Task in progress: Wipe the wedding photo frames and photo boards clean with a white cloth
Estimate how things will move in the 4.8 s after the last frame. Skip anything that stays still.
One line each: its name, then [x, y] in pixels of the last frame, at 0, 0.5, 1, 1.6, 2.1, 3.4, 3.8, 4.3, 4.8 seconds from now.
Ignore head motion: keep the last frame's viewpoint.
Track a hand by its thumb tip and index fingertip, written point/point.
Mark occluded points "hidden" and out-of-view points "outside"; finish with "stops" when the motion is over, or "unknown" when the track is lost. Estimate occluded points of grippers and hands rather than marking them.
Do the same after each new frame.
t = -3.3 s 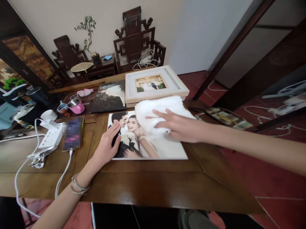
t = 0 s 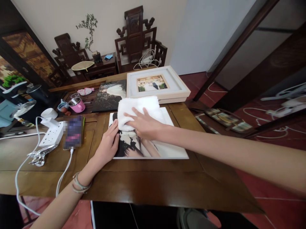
white cloth: [140, 113] [157, 162] [142, 122] [165, 140] [127, 112] [165, 114] [175, 139] [164, 126] [166, 139]
left hand: [120, 134]/[125, 123] [119, 134]/[123, 123] [117, 131]/[119, 120] [122, 134]/[125, 124] [123, 134]/[127, 129] [124, 135]/[125, 125] stops
right hand: [140, 129]/[125, 125] [153, 201]/[141, 190] [133, 141]/[124, 136] [171, 162]/[150, 162] [128, 124]/[111, 124] [171, 129]/[153, 128] [181, 162]/[160, 162] [168, 144]/[151, 145] [167, 164]/[148, 162]

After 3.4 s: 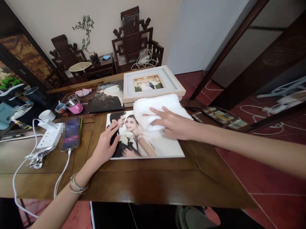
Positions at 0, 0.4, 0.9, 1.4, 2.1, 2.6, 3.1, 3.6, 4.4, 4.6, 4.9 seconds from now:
white cloth: [160, 113] [171, 138] [159, 125] [161, 138] [145, 112] [157, 161] [143, 116] [151, 146] [143, 155] [154, 141] [134, 115]
left hand: [120, 135]/[122, 126] [119, 134]/[122, 125] [119, 135]/[120, 124] [119, 135]/[120, 124] [119, 135]/[121, 124] [117, 134]/[121, 123] [118, 134]/[121, 123] [117, 134]/[120, 123] [109, 131]/[114, 119] [119, 135]/[121, 124] [120, 135]/[124, 131]
right hand: [167, 128]/[149, 127] [176, 161]/[157, 161] [164, 143]/[147, 144] [163, 162]/[144, 161] [145, 127]/[132, 125] [152, 195]/[143, 189] [139, 133]/[125, 127] [148, 174]/[133, 166] [140, 189]/[129, 182] [155, 166]/[137, 161] [134, 130]/[118, 127]

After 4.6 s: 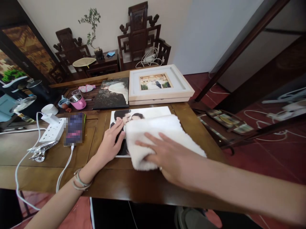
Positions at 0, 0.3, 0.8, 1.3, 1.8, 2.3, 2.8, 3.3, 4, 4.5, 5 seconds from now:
white cloth: [161, 141] [141, 113] [148, 111] [177, 151] [167, 113] [177, 137] [173, 125] [178, 134] [158, 111] [165, 163] [151, 111]
left hand: [124, 132]/[126, 122] [125, 133]/[129, 129] [124, 134]/[127, 124] [125, 133]/[127, 122] [126, 134]/[127, 123] [126, 134]/[127, 123] [126, 134]/[128, 123] [125, 134]/[127, 123] [125, 134]/[127, 123] [123, 132]/[125, 121] [120, 132]/[125, 121]
right hand: [161, 165]/[141, 160] [140, 128]/[123, 124] [150, 123]/[135, 123] [186, 179]/[164, 177] [173, 129]/[155, 128] [185, 161]/[164, 161] [176, 143]/[158, 145] [185, 156]/[165, 156] [162, 126]/[145, 124] [173, 191]/[156, 191] [150, 127]/[135, 124]

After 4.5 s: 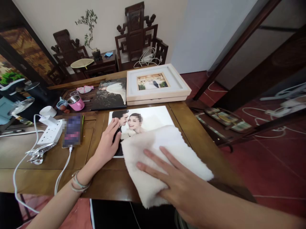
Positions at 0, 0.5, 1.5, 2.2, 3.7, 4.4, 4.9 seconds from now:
white cloth: [163, 162] [148, 111] [143, 111] [154, 124] [135, 111] [168, 156] [167, 112]
right hand: [171, 191]/[154, 191] [147, 127]/[133, 124] [143, 128]/[128, 122] [150, 144]/[136, 139] [140, 126]/[124, 125] [177, 183]/[160, 184] [173, 129]/[155, 128]

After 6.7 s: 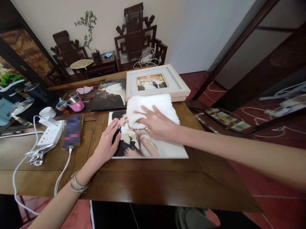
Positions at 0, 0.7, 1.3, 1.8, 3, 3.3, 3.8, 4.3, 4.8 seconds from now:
white cloth: [152, 112] [147, 130] [151, 152] [155, 117] [126, 111] [163, 111] [178, 158] [166, 115] [160, 124]
left hand: [120, 134]/[122, 122] [115, 134]/[121, 122] [116, 134]/[121, 122] [116, 132]/[120, 121] [120, 133]/[125, 125] [117, 133]/[122, 122] [116, 133]/[123, 122] [115, 132]/[121, 122] [103, 124]/[106, 118]
right hand: [147, 129]/[136, 125] [148, 150]/[132, 146] [148, 182]/[137, 178] [148, 135]/[135, 127] [129, 124]/[115, 125] [165, 123]/[149, 121] [195, 186]/[174, 187] [168, 133]/[152, 131] [161, 144]/[143, 141]

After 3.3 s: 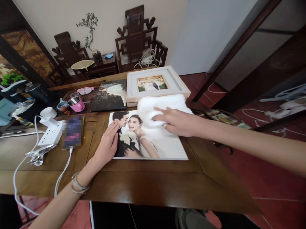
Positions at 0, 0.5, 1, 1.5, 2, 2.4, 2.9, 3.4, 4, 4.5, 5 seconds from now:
white cloth: [164, 112] [178, 160] [167, 117] [161, 126] [135, 136] [147, 118] [243, 48] [218, 117] [169, 133] [170, 129] [167, 128]
white wedding photo board with yellow stand: [145, 133] [145, 133] [145, 133] [145, 133] [145, 133] [127, 130] [156, 85] [147, 125] [140, 141] [144, 136] [145, 136]
left hand: [118, 134]/[123, 123] [117, 134]/[123, 123] [116, 133]/[122, 123] [104, 125]/[107, 119] [88, 124]/[90, 120] [97, 123]/[97, 118] [122, 132]/[132, 131] [102, 121]/[106, 122] [110, 124]/[109, 126] [118, 135]/[111, 128] [118, 134]/[110, 129]
right hand: [165, 124]/[150, 122] [195, 187]/[174, 189] [168, 134]/[153, 132] [162, 146]/[144, 142] [121, 160]/[120, 153] [151, 135]/[135, 127] [175, 80]/[190, 66] [200, 112]/[203, 108] [167, 152]/[170, 160] [165, 147]/[159, 151] [164, 144]/[156, 148]

